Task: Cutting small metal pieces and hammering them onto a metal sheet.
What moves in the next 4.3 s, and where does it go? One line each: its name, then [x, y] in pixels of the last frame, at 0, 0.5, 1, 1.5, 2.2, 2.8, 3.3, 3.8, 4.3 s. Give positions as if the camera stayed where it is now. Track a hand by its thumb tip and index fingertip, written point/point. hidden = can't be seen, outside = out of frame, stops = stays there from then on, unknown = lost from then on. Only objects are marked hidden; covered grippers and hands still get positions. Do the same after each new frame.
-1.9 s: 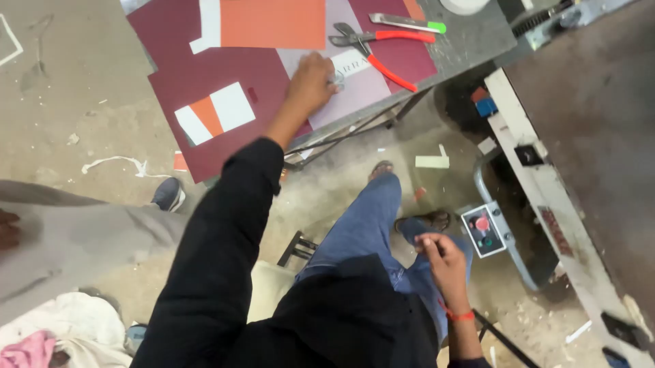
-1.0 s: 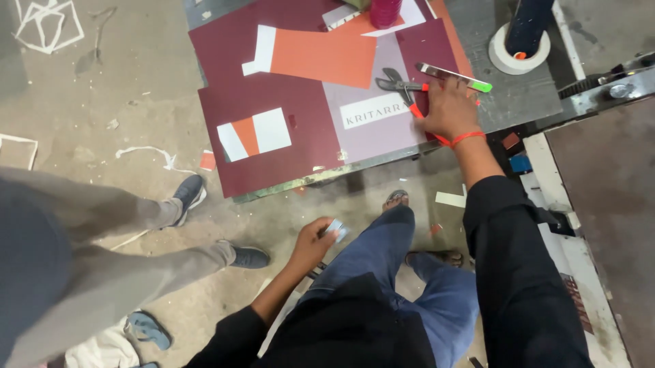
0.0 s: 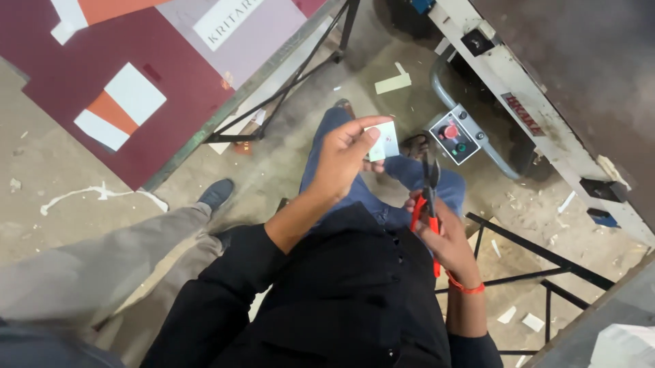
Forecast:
red-handled tin snips: [428, 199] [424, 212] [425, 209] [420, 196] [421, 197] [423, 200] [433, 201] [437, 197] [438, 189]
small metal plate with emblem: [382, 141] [410, 151] [432, 159] [428, 150] [433, 153] [432, 160] [446, 161] [453, 162] [459, 151]
left hand: [380, 134]/[390, 124] [399, 156]/[398, 140] [421, 162]/[425, 140] [416, 153]/[417, 133] [421, 153]/[421, 157] [424, 160]/[433, 163] [435, 163]/[425, 168] [442, 162]/[431, 170] [447, 152]/[438, 158]
right hand: [418, 226]/[414, 199] [416, 237]/[407, 209] [412, 232]/[404, 205] [409, 219]/[401, 192] [403, 217]/[401, 197] [397, 245]/[399, 203] [409, 232]/[409, 211] [406, 221]/[416, 212] [414, 212]/[414, 202]

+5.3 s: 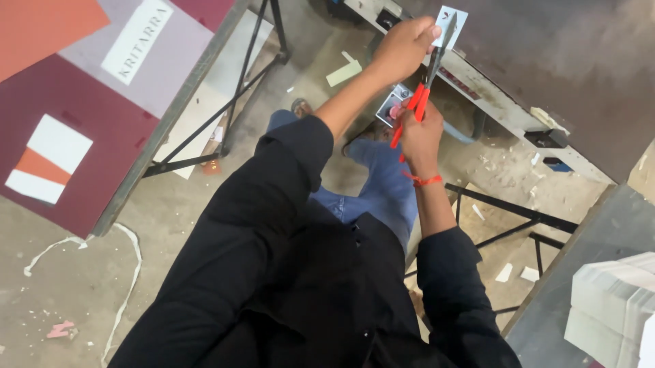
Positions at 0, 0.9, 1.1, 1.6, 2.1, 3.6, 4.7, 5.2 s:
red-handled tin snips: [428, 82] [476, 16] outside outside [475, 5] [472, 10] outside outside
small metal plate with emblem: [448, 28] outside outside outside outside outside outside outside
left hand: [438, 26]/[432, 39] outside outside outside outside outside outside outside
right hand: [407, 112]/[401, 105] [454, 52]/[449, 50] [477, 31]/[473, 27] [489, 11]/[480, 7] [463, 28]/[456, 34] [463, 25]/[459, 41] [512, 1]/outside outside

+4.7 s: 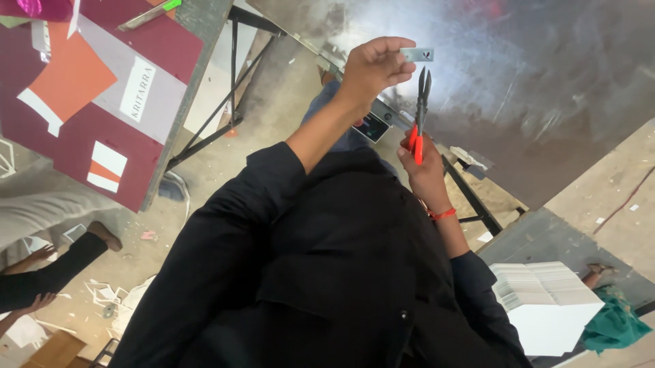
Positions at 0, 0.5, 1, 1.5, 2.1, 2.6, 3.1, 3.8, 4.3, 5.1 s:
red-handled tin snips: [420, 121] [419, 115] [416, 109] [410, 102] [409, 104] [411, 105] [410, 110] [499, 94] [512, 95] [503, 97]
small metal plate with emblem: [418, 54] [430, 55] [429, 64] [428, 67] [425, 70] [425, 70] [420, 68] [377, 43] [381, 38] [383, 37]
left hand: [402, 56]/[411, 46] [409, 56]/[411, 49] [410, 62]/[411, 59] [412, 66]/[410, 66] [411, 69]/[408, 67] [412, 70]/[410, 69] [406, 68]/[405, 67] [370, 43]/[365, 42] [425, 90]/[429, 65] [375, 47]/[372, 29]
right hand: [400, 151]/[406, 136] [399, 147]/[401, 134] [396, 142]/[399, 133] [393, 138]/[397, 126] [395, 138]/[401, 123] [395, 138]/[401, 124] [393, 142]/[400, 130] [470, 119]/[500, 119] [474, 117]/[528, 115] [468, 121]/[524, 117]

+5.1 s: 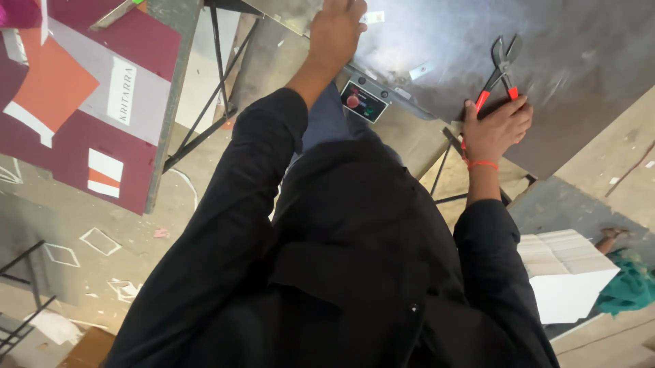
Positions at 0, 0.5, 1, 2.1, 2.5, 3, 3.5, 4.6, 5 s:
red-handled tin snips: [501, 80] [448, 76] stops
small metal plate with emblem: [372, 17] [365, 33] [405, 71] [350, 170] [352, 172] [373, 147] [378, 164] [387, 146] [388, 159]
left hand: [365, 28]/[360, 9] [367, 23]/[364, 24] [386, 68]/[390, 61] [221, 131]/[400, 51] [216, 178]/[404, 73] [264, 62]/[354, 69] [349, 159]/[348, 149] [374, 164]/[367, 156] [382, 178]/[373, 166]
right hand: [467, 103]/[527, 96] [414, 90]/[412, 82] [411, 72]/[416, 64] [345, 172]/[361, 155] [342, 179]/[358, 165] [404, 148]/[397, 138] [423, 154]/[400, 144] [423, 124]/[409, 122] [415, 129]/[409, 148]

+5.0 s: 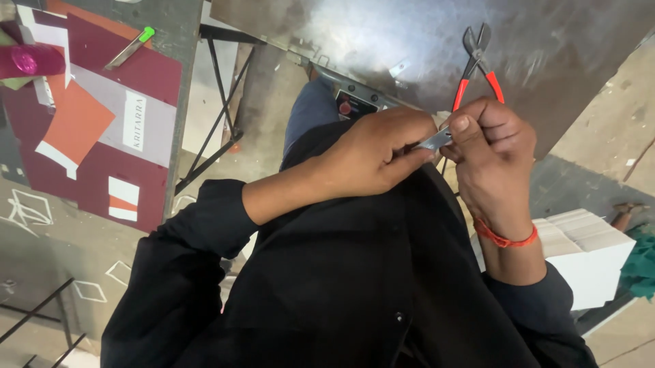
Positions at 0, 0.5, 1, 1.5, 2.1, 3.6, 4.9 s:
small metal plate with emblem: [436, 140] [436, 123] [442, 105] [425, 108] [413, 114] [431, 106] [429, 122]
left hand: [433, 156]/[425, 147] [427, 143]/[416, 137] [398, 110]/[416, 138] [402, 108]/[389, 121] [393, 114]/[389, 119] [423, 113]/[421, 92] [434, 131]/[421, 120]
right hand: [458, 112]/[453, 130] [477, 104]/[453, 110] [461, 96]/[465, 89] [467, 95]/[449, 94] [420, 109]/[430, 98] [442, 118]/[444, 112] [464, 110]/[450, 117]

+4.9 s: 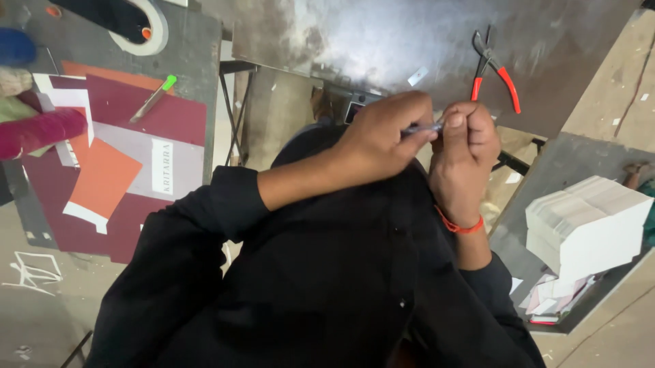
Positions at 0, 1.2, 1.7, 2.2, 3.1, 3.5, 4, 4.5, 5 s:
small metal plate with emblem: [425, 129] [329, 50] outside outside [357, 7] [346, 8] stops
wooden-handled hammer: [632, 179] [632, 179] outside [602, 117] [426, 32] [408, 28] [403, 22] [399, 29] [397, 25]
left hand: [431, 137]/[417, 127] [324, 51]/[316, 32] [361, 124]/[358, 124] [357, 43]/[351, 39] [368, 16]/outside [354, 12]/outside [356, 7]/outside [353, 6]/[352, 5] [355, 8]/outside
right hand: [457, 112]/[445, 121] [631, 215]/[618, 213] outside unknown

